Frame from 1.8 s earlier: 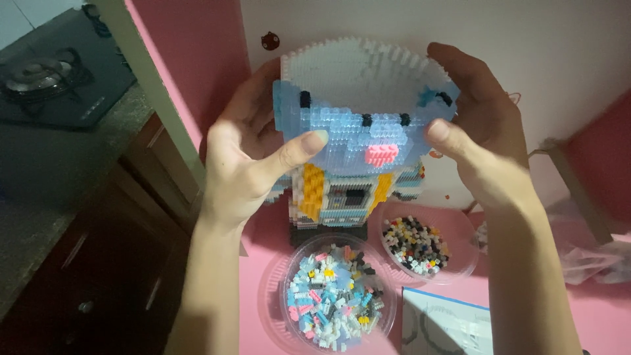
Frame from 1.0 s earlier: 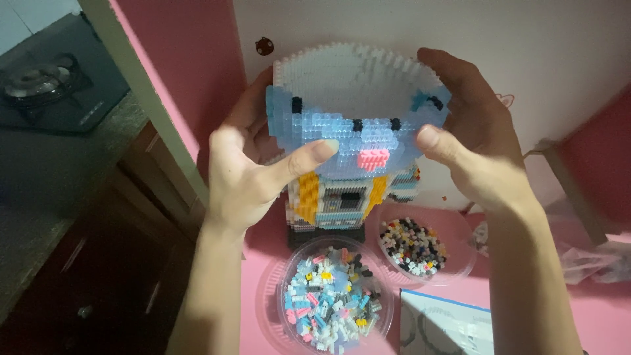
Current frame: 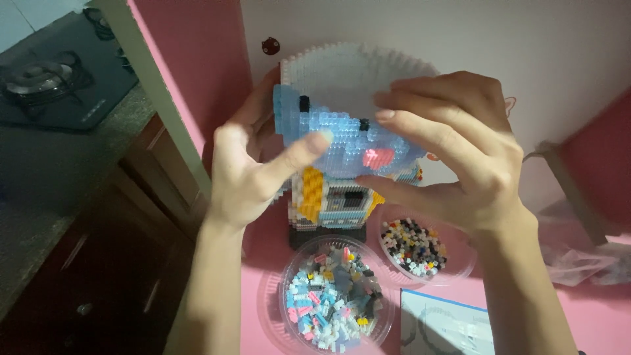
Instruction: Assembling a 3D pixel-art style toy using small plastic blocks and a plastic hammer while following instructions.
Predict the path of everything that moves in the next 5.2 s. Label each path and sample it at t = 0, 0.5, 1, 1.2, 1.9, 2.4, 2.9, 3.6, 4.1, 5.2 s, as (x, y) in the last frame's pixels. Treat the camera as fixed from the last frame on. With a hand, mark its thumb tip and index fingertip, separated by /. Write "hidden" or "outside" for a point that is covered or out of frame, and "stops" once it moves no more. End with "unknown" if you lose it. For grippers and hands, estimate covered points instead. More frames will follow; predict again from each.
left hand: (325, 137)/(298, 66) (316, 131)/(296, 68) (304, 143)/(300, 63) (295, 136)/(299, 69) (281, 128)/(298, 65) (354, 35)/(294, 125) (370, 40)/(321, 83) (298, 40)/(325, 55) (295, 58)/(309, 75) outside/(256, 309)
right hand: (352, 170)/(382, 116) (352, 179)/(387, 110) (449, 154)/(421, 84) (443, 156)/(421, 84) (440, 159)/(424, 84) (447, 43)/(372, 32) (421, 67)/(366, 42) (496, 27)/(404, 49) (443, 59)/(396, 66) (595, 343)/(572, 291)

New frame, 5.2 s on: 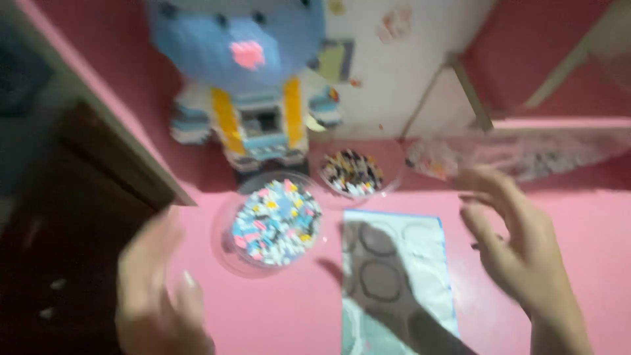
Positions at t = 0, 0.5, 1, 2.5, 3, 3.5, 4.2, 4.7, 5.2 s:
black plastic hammer: hidden (506, 273) (506, 273) (395, 272) (394, 266) stops
left hand: (192, 279)/(176, 219) outside/(374, 311) outside/(395, 288) (366, 346)/(396, 340) (371, 346)/(398, 337) (370, 342)/(398, 336) (366, 344)/(394, 344) stops
right hand: (466, 205)/(457, 172) (443, 316)/(454, 289) (432, 320)/(424, 284) (425, 287)/(429, 278) (427, 276)/(431, 268) (427, 276)/(430, 269) (382, 179)/(386, 181) (370, 170)/(375, 175) (368, 166)/(378, 167)

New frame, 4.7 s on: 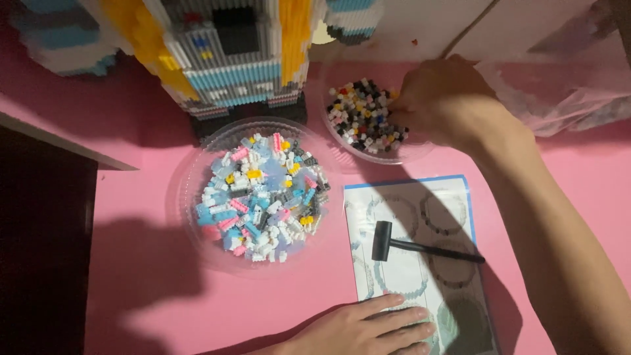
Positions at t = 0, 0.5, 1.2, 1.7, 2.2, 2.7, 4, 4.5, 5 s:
tiny black block: hidden hidden (417, 81) hidden hidden hidden hidden hidden (393, 297)
left hand: (395, 343)/(428, 342) (392, 349)/(424, 345) (397, 350)/(424, 347) (397, 348)/(424, 345) (396, 349)/(420, 344) (398, 350)/(416, 349) unknown
right hand: (394, 115)/(401, 121) (391, 109)/(404, 110) (409, 99)/(404, 92) (363, 75)/(353, 72) (368, 81)/(364, 86) (350, 86)/(347, 93) (414, 290)/(417, 300) (416, 326)/(423, 321) (426, 323)/(409, 311)

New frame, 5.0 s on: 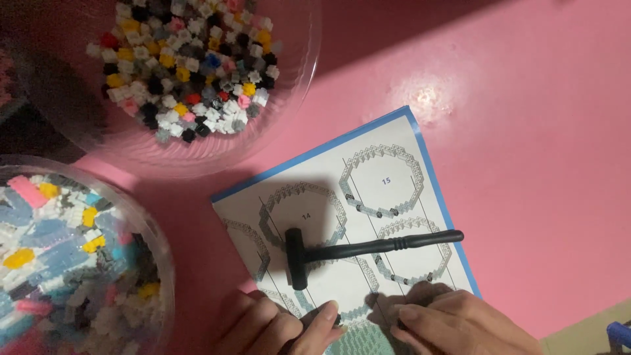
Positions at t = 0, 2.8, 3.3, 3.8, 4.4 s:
tiny black block: (401, 323) (387, 309) stops
small translucent blue block: hidden hidden hidden (416, 245) (424, 302)
right hand: (390, 339)/(374, 313) outside outside/(78, 354) (422, 268)/(423, 245) (433, 321)/(444, 283)

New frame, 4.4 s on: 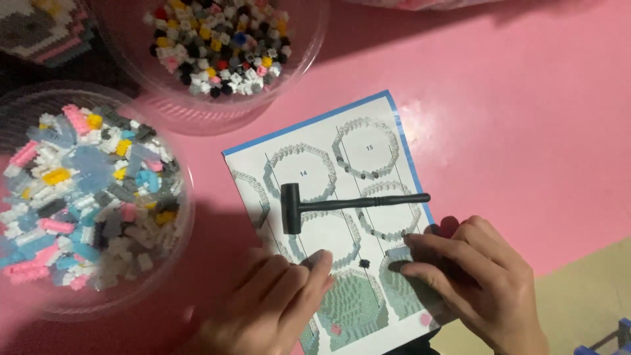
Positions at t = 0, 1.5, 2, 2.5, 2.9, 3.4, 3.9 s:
small translucent blue block: (397, 254) hidden hidden hidden hidden (443, 203) (443, 203)
small translucent blue block: hidden hidden hidden (345, 289) (362, 302) (333, 259) (354, 274)
right hand: (404, 271)/(413, 239) (45, 142)/(14, 128) (32, 128)/(37, 137) (340, 295)/(348, 275) (375, 302)/(368, 288) (393, 240)/(412, 212) (367, 260)/(373, 248)

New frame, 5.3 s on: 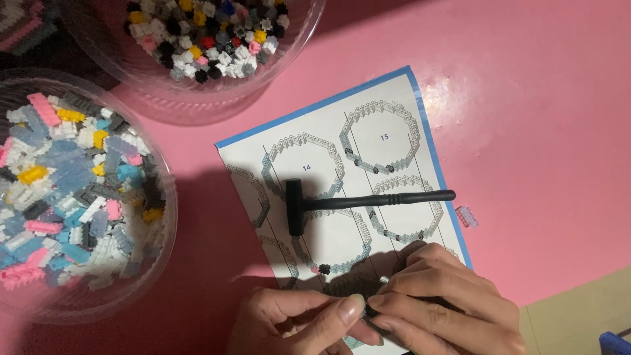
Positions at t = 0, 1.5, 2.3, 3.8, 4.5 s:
small translucent blue block: (466, 216) (466, 216) (374, 336) (392, 307) (401, 325)
left hand: (357, 303)/(371, 333) (378, 302)/(387, 325) (379, 305)/(386, 299) (356, 303)/(371, 289) (360, 308)/(374, 296)
right hand: (378, 307)/(379, 305) (346, 321)/(354, 307) (386, 345)/(383, 323) (407, 315)/(390, 302) (401, 337)/(403, 313)

